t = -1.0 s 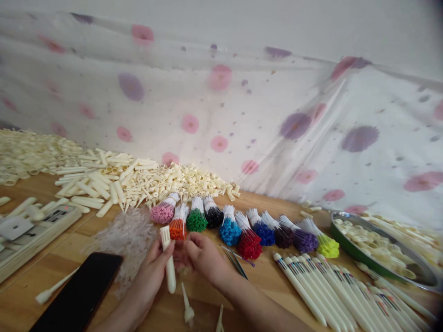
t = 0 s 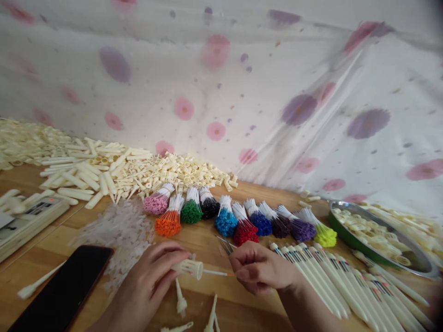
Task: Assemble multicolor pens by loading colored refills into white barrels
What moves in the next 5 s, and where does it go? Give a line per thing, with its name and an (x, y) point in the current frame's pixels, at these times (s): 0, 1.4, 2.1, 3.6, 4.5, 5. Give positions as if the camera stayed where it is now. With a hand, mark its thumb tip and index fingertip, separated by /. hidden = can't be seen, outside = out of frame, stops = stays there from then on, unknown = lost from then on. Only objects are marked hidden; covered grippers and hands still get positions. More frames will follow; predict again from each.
white slotted pen barrel: (182, 267) (188, 275) (179, 269) (180, 273) (167, 249) (166, 248)
orange-tipped refill: (215, 273) (199, 277) (187, 271) (188, 274) (170, 246) (168, 245)
left hand: (173, 266)/(189, 255) (179, 275)/(196, 264) (170, 266)/(188, 261) (170, 272)/(186, 267) (173, 253)/(170, 253) (180, 251)/(170, 252)
right hand: (239, 278)/(252, 281) (210, 281)/(222, 291) (201, 280)/(192, 284) (206, 271)/(197, 289) (208, 238)/(205, 241) (191, 212)/(195, 207)

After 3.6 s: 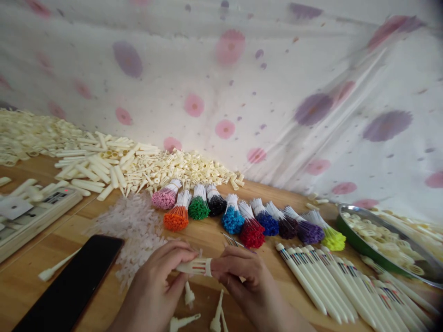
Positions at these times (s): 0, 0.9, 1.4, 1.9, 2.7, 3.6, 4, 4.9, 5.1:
white slotted pen barrel: (190, 267) (176, 243) (176, 242) (184, 241) (197, 248) (206, 264) (202, 259) stops
orange-tipped refill: (199, 267) (179, 240) (178, 238) (187, 235) (202, 251) (214, 271) (210, 264) stops
green-tipped refill: hidden hidden hidden (207, 203) (240, 255) (223, 269) (215, 260) (211, 257) (211, 257)
left hand: (179, 265)/(196, 261) (182, 247)/(179, 247) (189, 245)/(179, 245) (197, 244)/(189, 242) (189, 248)/(197, 248) (194, 262)/(209, 260) (192, 257)/(205, 254) (191, 253)/(204, 251) (192, 253)/(205, 253)
right hand: (216, 266)/(207, 283) (217, 235)/(213, 237) (198, 208)/(202, 204) (200, 203)/(200, 202) (268, 259)/(280, 276) (240, 263)/(245, 284) (237, 258)/(235, 281) (227, 257)/(218, 259) (225, 258)/(216, 263)

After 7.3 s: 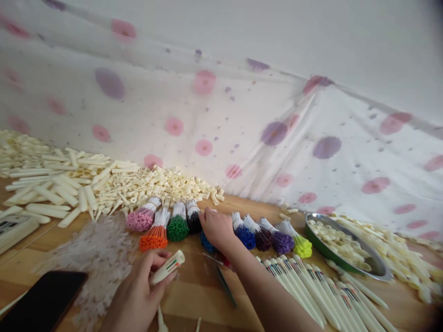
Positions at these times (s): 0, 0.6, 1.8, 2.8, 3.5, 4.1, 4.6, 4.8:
white slotted pen barrel: (167, 268) (170, 270) (167, 272) (176, 283) (178, 285) (178, 286) (181, 293) (179, 290)
green-tipped refill: (171, 267) (174, 269) (173, 275) (181, 286) (183, 289) (183, 292) (187, 299) (184, 295)
black-tipped refill: hidden (203, 214) (215, 269) (206, 281) (208, 284) (202, 288) (195, 294) (195, 290)
left hand: (170, 269)/(165, 271) (174, 269)/(169, 272) (159, 271)/(166, 272) (162, 280)/(177, 277) (162, 281)/(178, 280) (161, 282)/(179, 282) (165, 287)/(183, 287) (163, 285)/(180, 285)
right hand: (199, 216)/(203, 216) (202, 221)/(205, 217) (236, 272)/(244, 286) (227, 281)/(235, 295) (228, 283)/(237, 296) (221, 286)/(231, 303) (207, 305)/(212, 305) (207, 314)/(212, 294)

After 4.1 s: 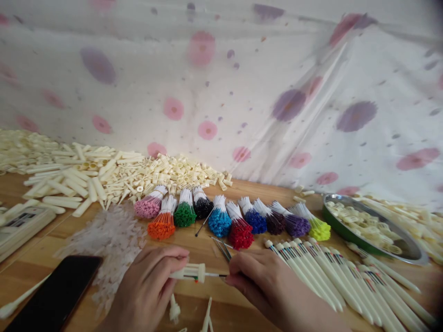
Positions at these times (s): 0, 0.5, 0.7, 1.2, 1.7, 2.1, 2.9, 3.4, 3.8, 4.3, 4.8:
white slotted pen barrel: (184, 272) (188, 279) (185, 275) (185, 271) (191, 282) (191, 291) (181, 277) (184, 277) (181, 271) (188, 269) (197, 262)
black-tipped refill: (208, 275) (201, 281) (201, 277) (191, 267) (198, 276) (202, 285) (187, 279) (190, 278) (188, 269) (195, 267) (203, 260)
left hand: (167, 268)/(186, 268) (172, 272)/(189, 273) (170, 270)/(186, 271) (180, 272)/(184, 268) (191, 291)/(202, 276) (189, 300)/(201, 280) (164, 273)/(176, 274) (168, 268)/(183, 272) (166, 267)/(180, 269) (178, 264)/(192, 266) (191, 260)/(199, 260)
right hand: (228, 273)/(240, 290) (214, 292)/(220, 290) (213, 301)/(219, 281) (230, 266)/(214, 263) (233, 281)/(214, 274) (230, 288)/(211, 284) (201, 292)/(195, 280) (201, 286)/(201, 281) (206, 284)/(197, 273) (209, 271)/(202, 265) (211, 264)/(209, 261)

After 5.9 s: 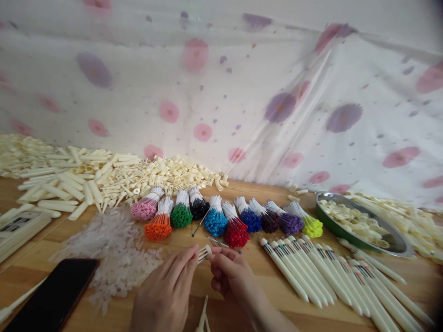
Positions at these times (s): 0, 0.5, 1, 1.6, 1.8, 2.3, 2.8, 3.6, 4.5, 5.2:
white slotted pen barrel: (197, 258) (192, 258) (172, 250) (168, 259) (172, 261) (179, 266) (180, 269) (179, 269) (180, 266) (181, 266)
teal metal tweezers: hidden hidden (224, 254) (238, 248) (222, 272) (219, 279) (215, 282) (217, 286) stops
left hand: (185, 270)/(200, 254) (185, 260)/(196, 250) (174, 255)/(176, 244) (167, 261)/(173, 250) (169, 264)/(174, 254) (176, 268)/(182, 259) (176, 269)/(184, 261) (178, 269)/(180, 261) (179, 266)/(176, 267) (174, 265)/(176, 268)
right hand: (207, 253)/(208, 253) (204, 253)/(203, 251) (224, 257)/(227, 249) (243, 254)/(232, 247) (228, 276)/(220, 274) (220, 278)/(211, 284) (222, 274)/(214, 291) (221, 283)/(218, 294) (218, 285)/(215, 296) (219, 284)/(217, 298)

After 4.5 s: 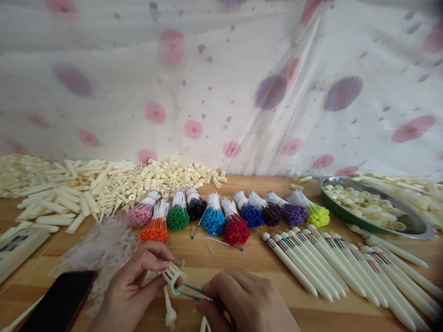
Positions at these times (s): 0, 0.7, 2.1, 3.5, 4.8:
white slotted pen barrel: (170, 273) (173, 273) (172, 272) (174, 278) (184, 279)
teal metal tweezers: (206, 296) (208, 296) (213, 288) (204, 298) (215, 285)
left hand: (170, 273)/(165, 275) (167, 272)/(166, 276) (169, 271)/(168, 269) (173, 274)/(168, 280) (171, 282)/(190, 264)
right hand: (209, 291)/(208, 303) (211, 290)/(211, 305) (216, 289)/(212, 294) (218, 286)/(214, 321) (224, 285)/(227, 310)

